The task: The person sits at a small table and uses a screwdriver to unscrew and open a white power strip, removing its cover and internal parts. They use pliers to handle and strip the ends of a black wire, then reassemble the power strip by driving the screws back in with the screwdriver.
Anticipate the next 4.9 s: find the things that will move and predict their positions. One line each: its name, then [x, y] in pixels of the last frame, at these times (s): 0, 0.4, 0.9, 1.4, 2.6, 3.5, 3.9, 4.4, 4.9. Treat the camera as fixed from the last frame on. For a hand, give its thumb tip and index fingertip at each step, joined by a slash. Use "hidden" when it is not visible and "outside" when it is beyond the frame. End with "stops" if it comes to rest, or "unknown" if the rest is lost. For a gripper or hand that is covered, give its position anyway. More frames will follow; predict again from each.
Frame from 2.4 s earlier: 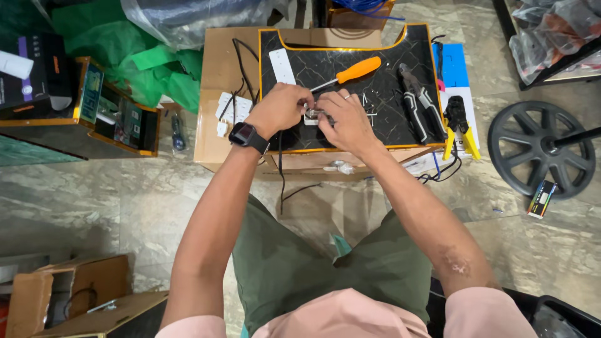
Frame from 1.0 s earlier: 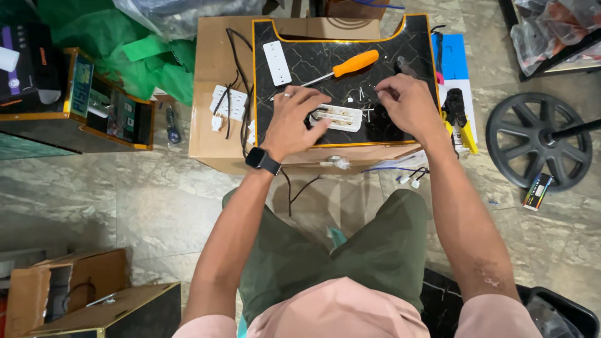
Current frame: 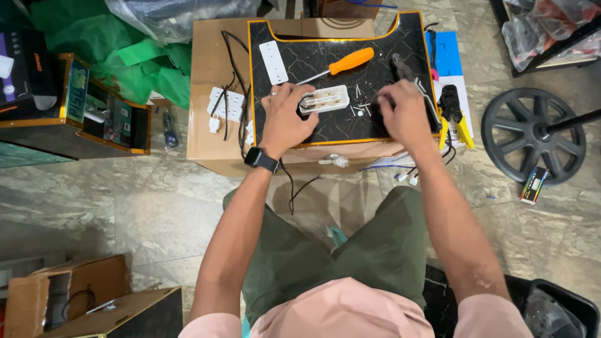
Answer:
open white power strip base: [324, 100] [324, 97] [340, 98] stops
short black wire: [219, 100] [219, 100] [219, 100] [224, 102] [292, 61] [390, 63] [364, 54] [385, 76] [369, 83]
black and grey pliers: [413, 86] [413, 86] [413, 86] [413, 86] [413, 86] [413, 86] [413, 86] [413, 86] [433, 90]
left hand: [314, 115]/[312, 92] [311, 115]/[310, 86] [295, 88]/[294, 78] [238, 110]/[239, 107] [289, 71]/[295, 72] [389, 64]/[385, 60] [355, 34]/[360, 38] [379, 65]/[386, 68] [385, 81]/[387, 83]
right hand: [381, 99]/[381, 96] [378, 98]/[378, 93] [338, 107]/[338, 96] [298, 126]/[297, 114] [344, 76]/[347, 67] [386, 67]/[386, 67] [389, 89]/[396, 88] [413, 78]/[415, 76] [414, 113]/[430, 101]

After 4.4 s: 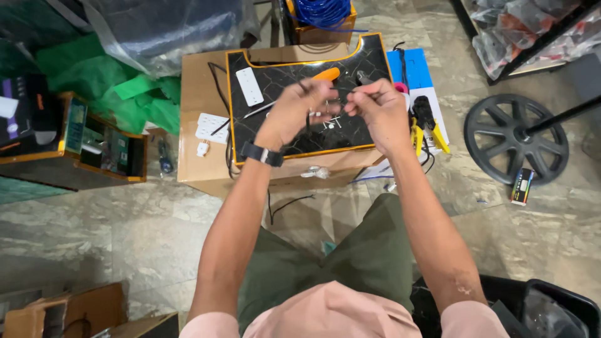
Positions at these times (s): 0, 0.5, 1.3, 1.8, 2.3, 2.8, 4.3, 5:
short black wire: [321, 95] [308, 104] [317, 103] [318, 106] [321, 106] [321, 109] [325, 104] [332, 102]
black and grey pliers: [368, 86] [375, 104] [358, 107] [353, 109] [353, 110] [352, 113] [373, 113] [364, 115]
left hand: [319, 86]/[328, 88] [330, 102]/[333, 104] [335, 96]/[337, 92] [334, 100]/[333, 100] [337, 100]/[333, 99] [337, 103]/[334, 102] [347, 112]/[326, 98] [345, 107]/[343, 100]
right hand: [357, 95]/[359, 93] [372, 132]/[386, 118] [362, 128]/[353, 108] [365, 150]/[357, 88] [364, 151]/[362, 89] [359, 149]/[356, 94] [380, 150]/[372, 120] [373, 154]/[368, 102]

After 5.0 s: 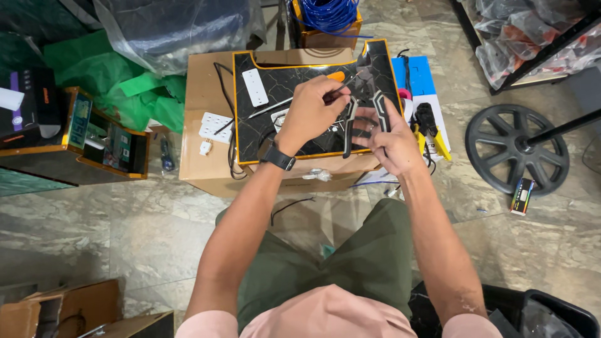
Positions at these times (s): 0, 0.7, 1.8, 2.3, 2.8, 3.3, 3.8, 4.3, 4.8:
short black wire: [334, 92] [340, 96] [338, 97] [319, 99] [314, 156] [315, 156] [311, 159] [309, 159] [315, 142]
black and grey pliers: [365, 103] [367, 103] [360, 106] [379, 103] [375, 110] stops
left hand: [347, 99]/[345, 92] [348, 98]/[352, 86] [355, 112]/[332, 106] [332, 102]/[317, 112] [320, 125]/[325, 130] [321, 127]/[327, 131] [323, 127]/[330, 128] [328, 135]/[329, 133] [324, 129]/[330, 129]
right hand: [373, 146]/[369, 95] [372, 150]/[371, 88] [368, 145]/[360, 114] [374, 127]/[380, 120] [364, 120]/[364, 115] [352, 127]/[351, 125] [353, 120]/[352, 117] [346, 114]/[346, 112] [342, 120]/[338, 117]

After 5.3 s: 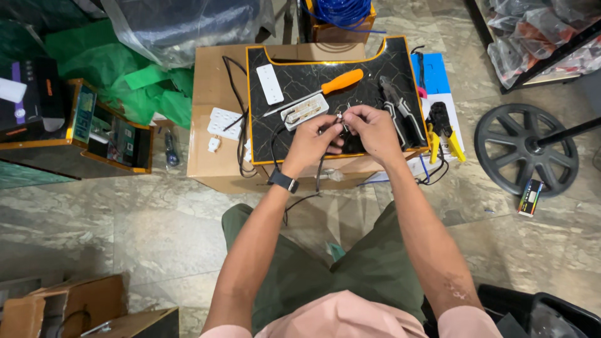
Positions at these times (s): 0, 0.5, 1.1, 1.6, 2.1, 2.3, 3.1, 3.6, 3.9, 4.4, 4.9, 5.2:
short black wire: [323, 155] [322, 157] [322, 156] [319, 155] [315, 160] [313, 160] [316, 162] [314, 164] [317, 162] stops
left hand: [339, 128]/[342, 122] [337, 125]/[340, 125] [334, 123]/[337, 124] [336, 125]/[336, 124] [337, 129]/[338, 126] [338, 132]/[339, 127] [333, 129]/[335, 133] [331, 128]/[332, 133] [335, 132]/[336, 135] [335, 130]/[335, 130] [333, 132]/[334, 131] [333, 129]/[340, 126]
right hand: [347, 116]/[344, 117] [345, 115]/[341, 118] [342, 120]/[338, 122] [350, 117]/[349, 114] [344, 125]/[350, 113] [345, 127]/[345, 118] [342, 136]/[340, 129] [347, 138]/[337, 127] [343, 139]/[344, 135] [343, 132]/[345, 129] [341, 131]/[343, 134] [362, 123]/[359, 129]

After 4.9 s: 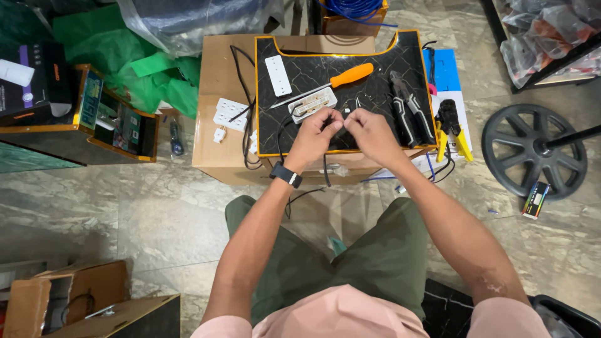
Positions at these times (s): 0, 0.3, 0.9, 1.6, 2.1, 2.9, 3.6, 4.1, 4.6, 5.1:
left hand: [340, 123]/[341, 122] [340, 120]/[347, 117] [337, 121]/[346, 109] [341, 124]/[348, 111] [343, 125]/[346, 112] [345, 127]/[345, 115] [344, 126]/[347, 115] [342, 121]/[345, 121] [347, 127]/[351, 120] [348, 127]/[352, 120]
right hand: [347, 122]/[349, 126] [369, 116]/[365, 121] [380, 120]/[379, 117] [367, 118]/[368, 118] [365, 120]/[367, 121] [366, 114]/[364, 111] [353, 119]/[351, 119] [352, 124]/[351, 127] [364, 118]/[361, 115] [355, 123]/[357, 112]

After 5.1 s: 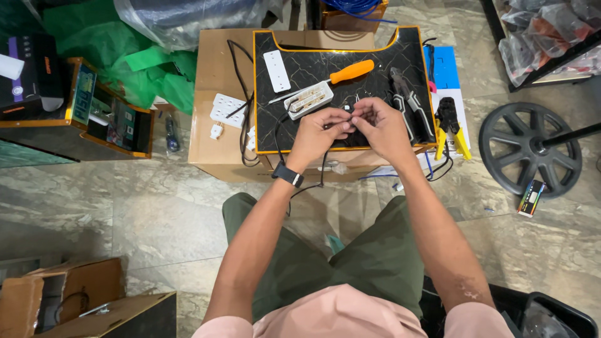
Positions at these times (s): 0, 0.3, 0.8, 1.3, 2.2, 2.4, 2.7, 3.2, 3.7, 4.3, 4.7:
left hand: [347, 124]/[350, 116] [347, 124]/[352, 117] [347, 128]/[352, 122] [341, 120]/[347, 121] [342, 124]/[346, 123] [343, 124]/[345, 126] [340, 119]/[341, 127] [342, 121]/[345, 127] [343, 120]/[346, 123] [339, 121]/[343, 128] [340, 120]/[341, 128]
right hand: [354, 119]/[355, 108] [356, 121]/[356, 109] [358, 124]/[356, 119] [354, 123]/[354, 119] [352, 127]/[350, 121] [351, 128]/[354, 123] [348, 131]/[343, 121] [348, 128]/[348, 121] [347, 123]/[351, 118] [345, 130]/[340, 119] [353, 133]/[345, 124]

